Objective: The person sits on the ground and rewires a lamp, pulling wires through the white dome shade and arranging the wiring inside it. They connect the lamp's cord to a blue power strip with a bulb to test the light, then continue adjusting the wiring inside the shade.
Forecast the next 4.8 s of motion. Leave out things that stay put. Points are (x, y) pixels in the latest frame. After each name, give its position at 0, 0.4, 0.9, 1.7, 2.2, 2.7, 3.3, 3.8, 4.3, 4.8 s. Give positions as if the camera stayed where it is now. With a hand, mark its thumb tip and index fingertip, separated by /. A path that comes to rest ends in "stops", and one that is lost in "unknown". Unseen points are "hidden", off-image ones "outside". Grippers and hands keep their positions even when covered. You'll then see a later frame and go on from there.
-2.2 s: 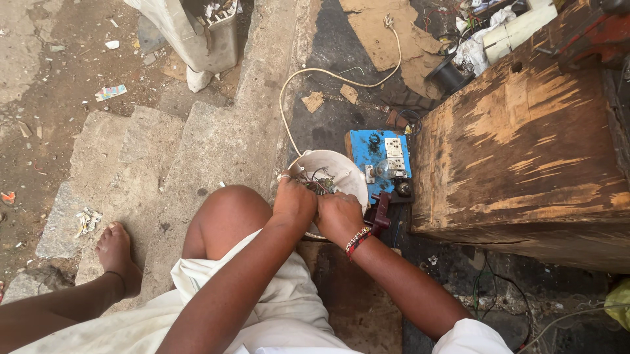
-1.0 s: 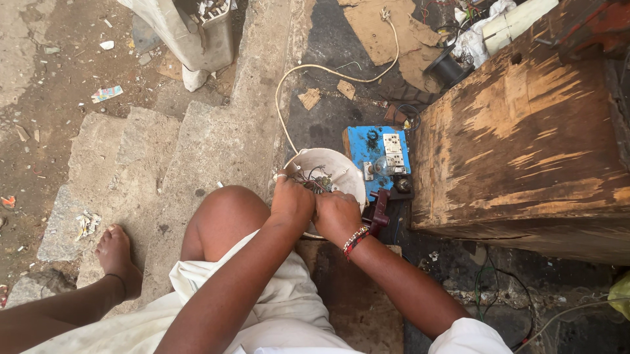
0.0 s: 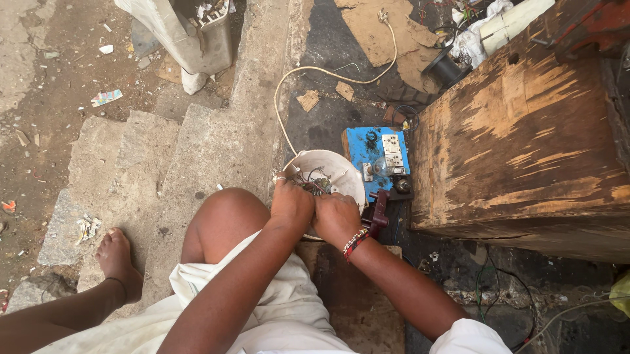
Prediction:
left hand: (301, 204)/(299, 206) (304, 210)/(300, 204) (322, 172)/(323, 163) (303, 189)/(304, 187) (303, 200)/(306, 196) (309, 180)/(309, 179) (311, 169)/(314, 168) (297, 196)/(292, 188) (298, 209)/(296, 204) (295, 206)/(293, 204)

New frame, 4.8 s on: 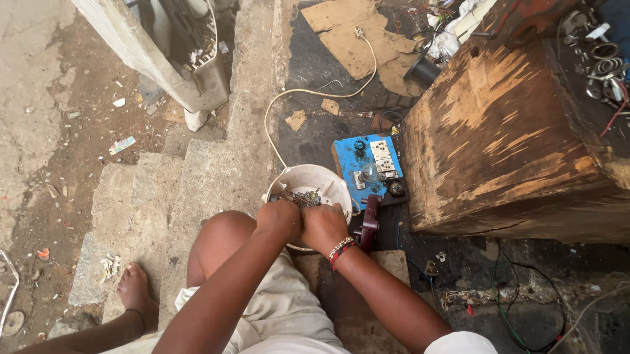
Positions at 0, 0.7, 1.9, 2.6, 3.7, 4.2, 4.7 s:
left hand: (290, 222)/(289, 220) (283, 224)/(288, 221) (281, 238)/(284, 240) (283, 239)/(284, 237) (291, 235)/(287, 216) (289, 235)/(287, 217) (290, 237)/(289, 222)

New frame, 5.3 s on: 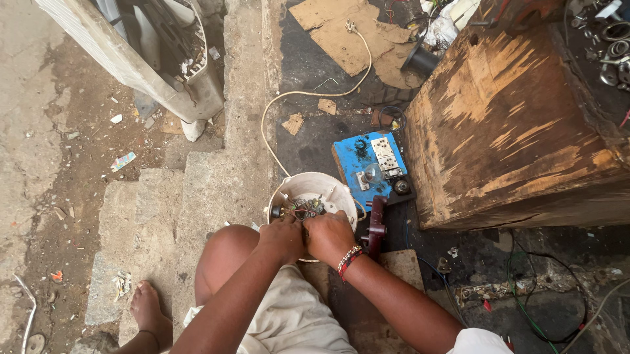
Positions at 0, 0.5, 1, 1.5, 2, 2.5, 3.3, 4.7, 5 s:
left hand: (305, 245)/(297, 224) (306, 251)/(297, 230) (300, 241)/(298, 224) (300, 242)/(298, 229) (300, 247)/(294, 238) (289, 200)/(292, 197) (297, 197)/(301, 193) (306, 198)/(304, 194) (307, 202)/(304, 197)

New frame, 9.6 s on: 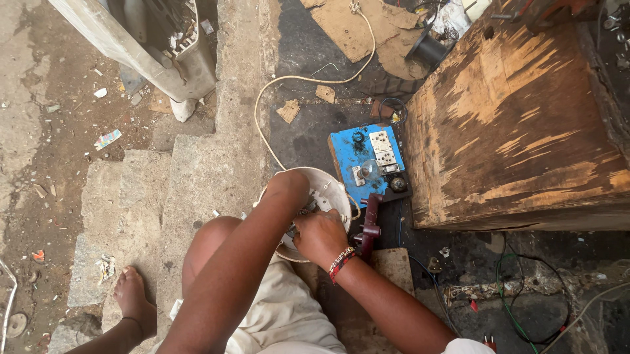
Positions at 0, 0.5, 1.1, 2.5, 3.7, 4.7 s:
left hand: (300, 195)/(298, 193) (303, 198)/(301, 194) (282, 200)/(281, 202) (280, 211)/(289, 205) (287, 214)/(288, 211) (272, 210)/(268, 209)
right hand: (300, 234)/(299, 230) (301, 234)/(298, 229) (299, 234)/(302, 232) (296, 230)/(301, 233) (286, 238)/(299, 230) (300, 228)/(299, 228)

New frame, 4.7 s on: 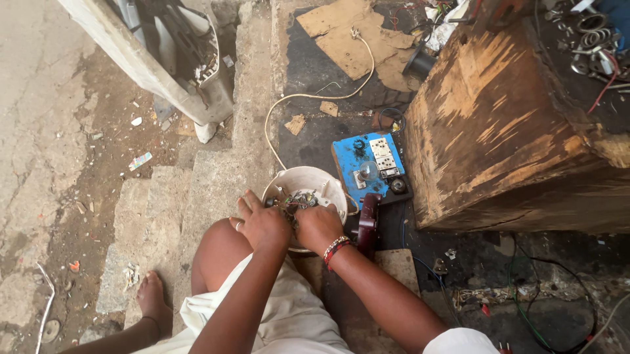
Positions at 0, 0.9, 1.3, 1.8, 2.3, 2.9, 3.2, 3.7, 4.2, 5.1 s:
left hand: (277, 209)/(274, 210) (285, 212)/(281, 212) (283, 217)/(279, 218) (285, 217)/(282, 217) (287, 220)/(281, 219) (286, 223)/(281, 220) (286, 226)/(280, 221) (285, 221)/(282, 218) (285, 227)/(281, 219) (286, 218)/(285, 217)

